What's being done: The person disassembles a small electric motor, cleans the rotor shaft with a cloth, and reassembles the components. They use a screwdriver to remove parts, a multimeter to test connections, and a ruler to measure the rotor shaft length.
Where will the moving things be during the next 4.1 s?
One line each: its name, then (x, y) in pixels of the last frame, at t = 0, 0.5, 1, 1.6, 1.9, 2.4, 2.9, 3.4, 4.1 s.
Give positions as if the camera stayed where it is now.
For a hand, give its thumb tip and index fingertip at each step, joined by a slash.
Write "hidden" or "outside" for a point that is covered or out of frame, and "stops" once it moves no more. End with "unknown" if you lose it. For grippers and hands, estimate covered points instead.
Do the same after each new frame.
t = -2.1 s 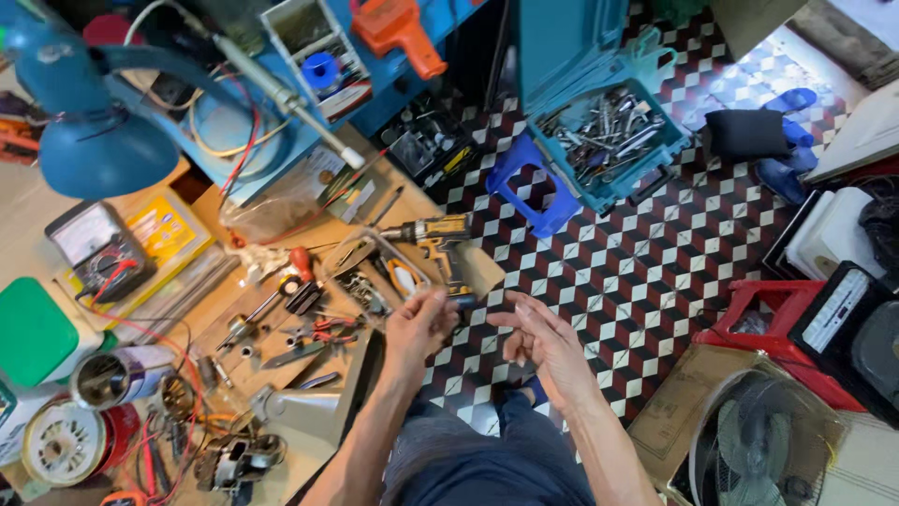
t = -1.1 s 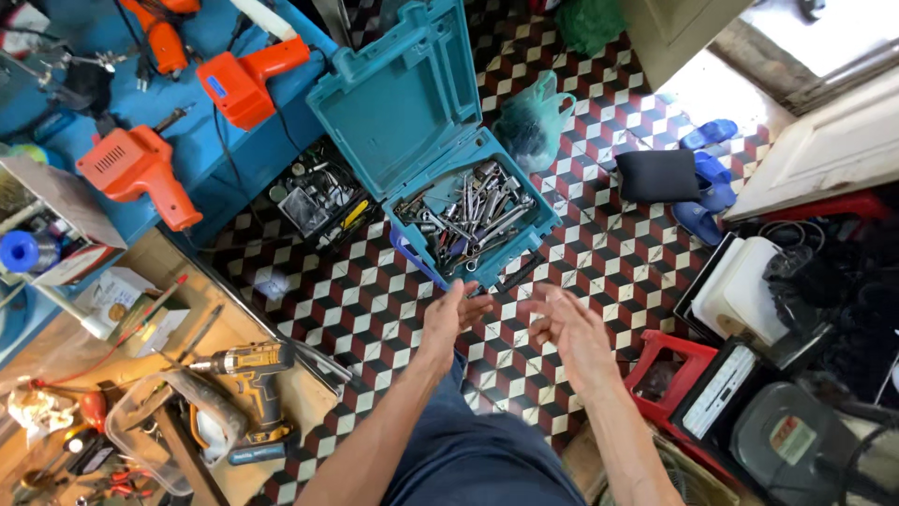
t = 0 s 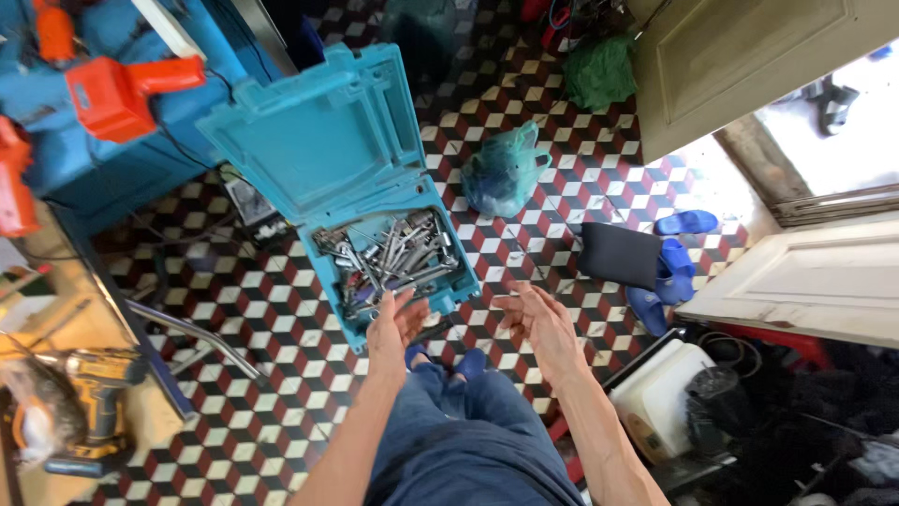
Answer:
green plastic bag with a black bag inside: (503, 171) (503, 171) (503, 171) (518, 165) (519, 166) (563, 150) (373, 185) (121, 349) outside
left hand: (388, 296)/(413, 293) (480, 211)/(500, 218) (529, 209)/(548, 213) (527, 218)/(535, 226) (535, 213)/(543, 220) (524, 221)/(515, 219) (345, 314)/(318, 325) (58, 495)/(80, 467) outside
right hand: (528, 285)/(511, 287) (586, 200)/(591, 194) (550, 157)/(560, 142) (545, 125)/(553, 127) (547, 140)/(552, 145) (585, 123)/(583, 125) (333, 162)/(337, 161) outside outside

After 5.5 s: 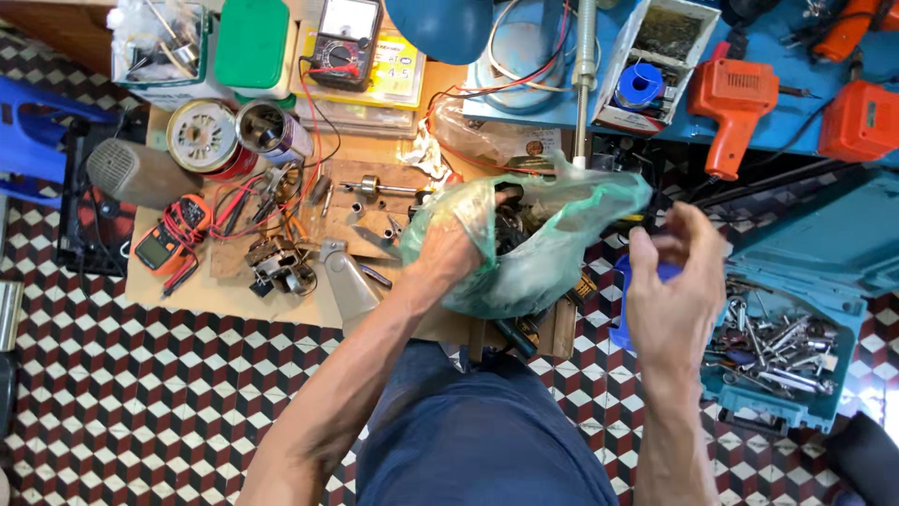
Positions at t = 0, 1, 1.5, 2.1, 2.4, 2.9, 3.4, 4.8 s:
green plastic bag with a black bag inside: (523, 245) (481, 262) (492, 274) (487, 285) (491, 280) stops
left hand: (481, 232)/(490, 203) (448, 218)/(441, 207) (469, 286)/(477, 283) (434, 306)/(438, 273) (431, 290)/(447, 258) (487, 296)/(501, 288) (458, 300)/(471, 283) (463, 250)/(471, 232)
right hand: (641, 240)/(659, 225) (447, 269)/(447, 253) (489, 311)/(503, 307) (479, 315)/(490, 303) (494, 297)/(504, 299) (507, 298)/(514, 299) (494, 334)/(498, 332) (504, 294)/(514, 283)

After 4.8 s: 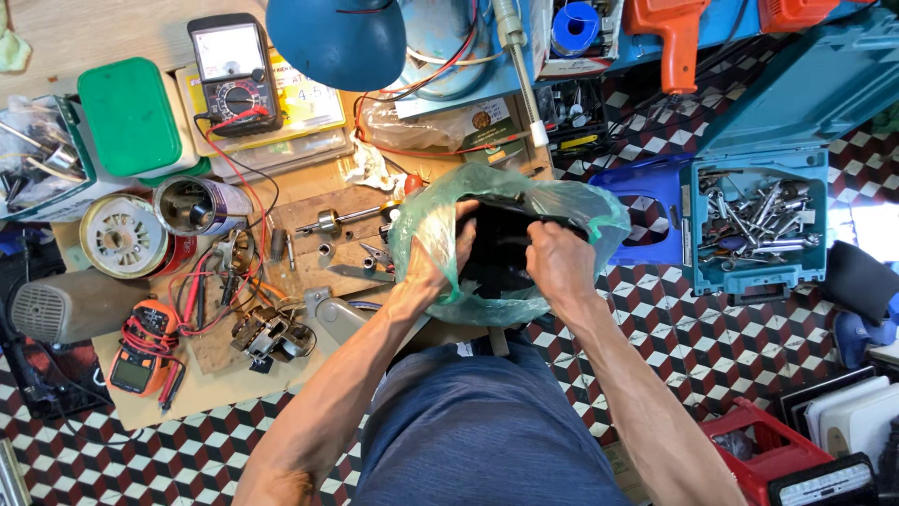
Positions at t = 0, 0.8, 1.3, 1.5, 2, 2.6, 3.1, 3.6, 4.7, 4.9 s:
green plastic bag with a black bag inside: (503, 239) (510, 234) (514, 225) (523, 229) (511, 235) (499, 235) (497, 220) (524, 210) (528, 222) (528, 222)
plain steel shaft rod: hidden hidden hidden hidden hidden hidden hidden (543, 207) (368, 268) (301, 259)
left hand: (471, 221)/(473, 200) (493, 272)/(507, 249) (567, 239)/(567, 221) (575, 246)/(575, 230) (564, 242)/(563, 231) (567, 243)/(568, 238) (556, 238)/(556, 235) (518, 170)/(513, 168) (365, 276)/(374, 239) (279, 256)/(298, 238)
right hand: (527, 249)/(533, 234) (567, 229)/(565, 200) (545, 210)/(544, 193) (554, 207)/(550, 198) (566, 201)/(560, 194) (567, 206)/(565, 195) (609, 191)/(604, 181) (572, 222)/(577, 208) (403, 295)/(400, 274) (363, 284)/(360, 270)

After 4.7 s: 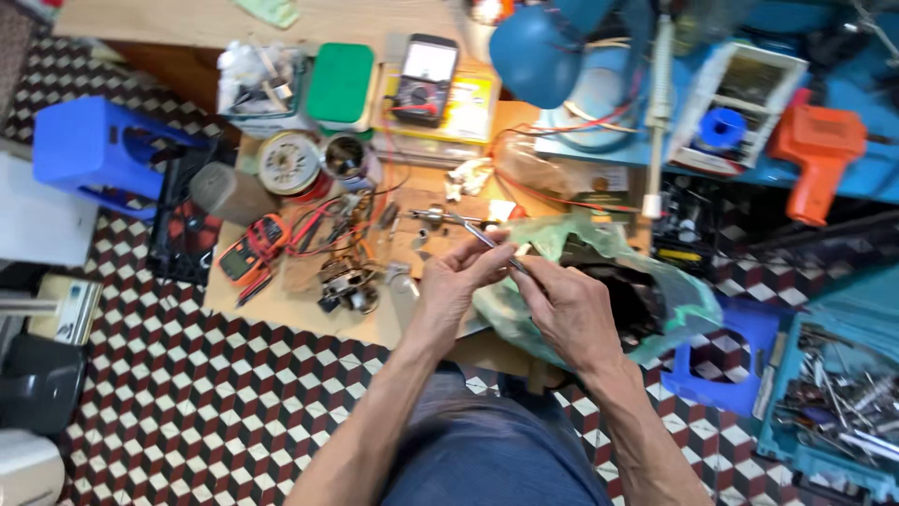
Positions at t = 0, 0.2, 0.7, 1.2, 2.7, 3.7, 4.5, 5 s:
green plastic bag with a black bag inside: (604, 292) (604, 292) (604, 292) (604, 292) (604, 292) (604, 292) (502, 276) (532, 224)
plain steel shaft rod: (496, 249) (426, 232) (348, 219) (355, 223) (404, 218) (392, 213) (370, 182) (370, 182)
left hand: (496, 250)/(502, 233) (424, 225)/(436, 220) (315, 212)/(328, 213) (330, 231)/(339, 229) (398, 213)/(400, 205) (367, 220)/(380, 213) (505, 268)/(537, 240) (504, 225)/(508, 198)
right hand: (517, 275)/(517, 261) (479, 265)/(478, 257) (424, 240)/(424, 231) (422, 233)/(416, 229) (425, 222)/(418, 231) (562, 286)/(592, 289) (516, 278)/(516, 257) (359, 217)/(355, 168)

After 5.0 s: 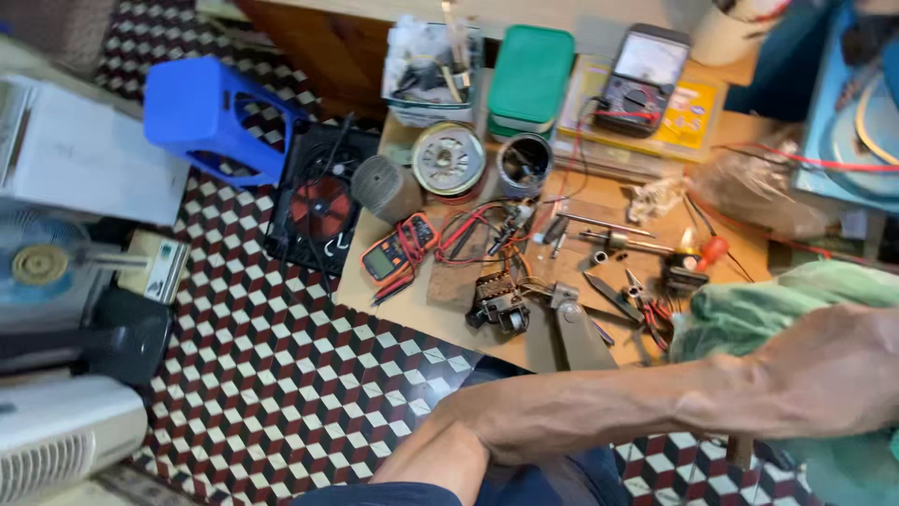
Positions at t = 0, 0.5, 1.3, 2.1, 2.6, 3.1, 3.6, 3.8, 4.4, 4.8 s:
green plastic bag with a black bag inside: (794, 330) (308, 280) (312, 164) (334, 101) stops
plain steel shaft rod: (604, 225) (604, 225) (604, 225) (604, 225) (572, 196) (568, 230) (614, 234) (611, 224) (601, 218) (600, 220)
motor rotor with shaft: (615, 240) (615, 240) (615, 240) (615, 240) (615, 240) (615, 240) (559, 192) (579, 195) (599, 196) (597, 198)
left hand: outside (294, 263)/(304, 242) (297, 168)/(293, 175) (509, 204)/(515, 197) (542, 204)/(542, 197) (562, 221)/(560, 215) (551, 215)/(546, 207) (569, 212)/(567, 221) (587, 213)/(589, 222) (586, 216)/(585, 220)
right hand: (780, 360)/(805, 311) (521, 338)/(534, 256) (509, 294)/(520, 285) (578, 266)/(576, 264) (586, 284)/(581, 283) (579, 229)/(566, 236) (603, 239)/(598, 235) (600, 233)/(597, 229) stops

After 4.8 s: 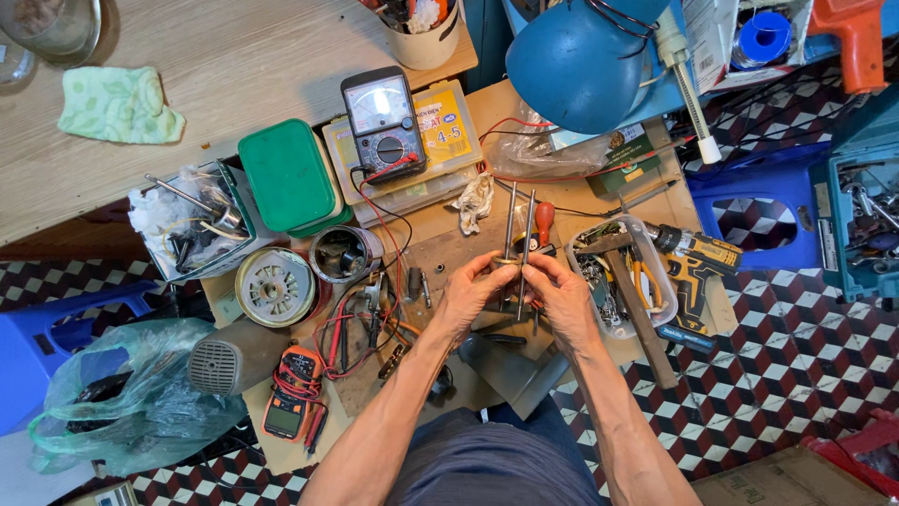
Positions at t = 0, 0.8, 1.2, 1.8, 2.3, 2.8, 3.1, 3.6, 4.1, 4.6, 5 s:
plain steel shaft rod: (525, 254) (521, 247) (519, 250) (513, 254) (513, 257) (469, 249) (465, 238) hidden hidden hidden hidden
motor rotor with shaft: (507, 261) (501, 259) (498, 263) (495, 265) (494, 268) (442, 288) (436, 295) (520, 307) outside outside outside
left hand: (508, 270)/(510, 257) (504, 263)/(512, 258) (502, 268)/(504, 256) (497, 271)/(498, 258) (497, 273)/(488, 260) (435, 288)/(440, 278) (428, 298)/(433, 284) (494, 291)/(508, 292) (868, 439)/(849, 445) outside outside
right hand: (527, 271)/(522, 258) (524, 261)/(523, 256) (521, 264)/(520, 259) (516, 265)/(516, 260) (517, 266)/(514, 264) (486, 272)/(493, 266) (481, 257)/(484, 254) (538, 304)/(544, 289) outside/(835, 503) outside outside

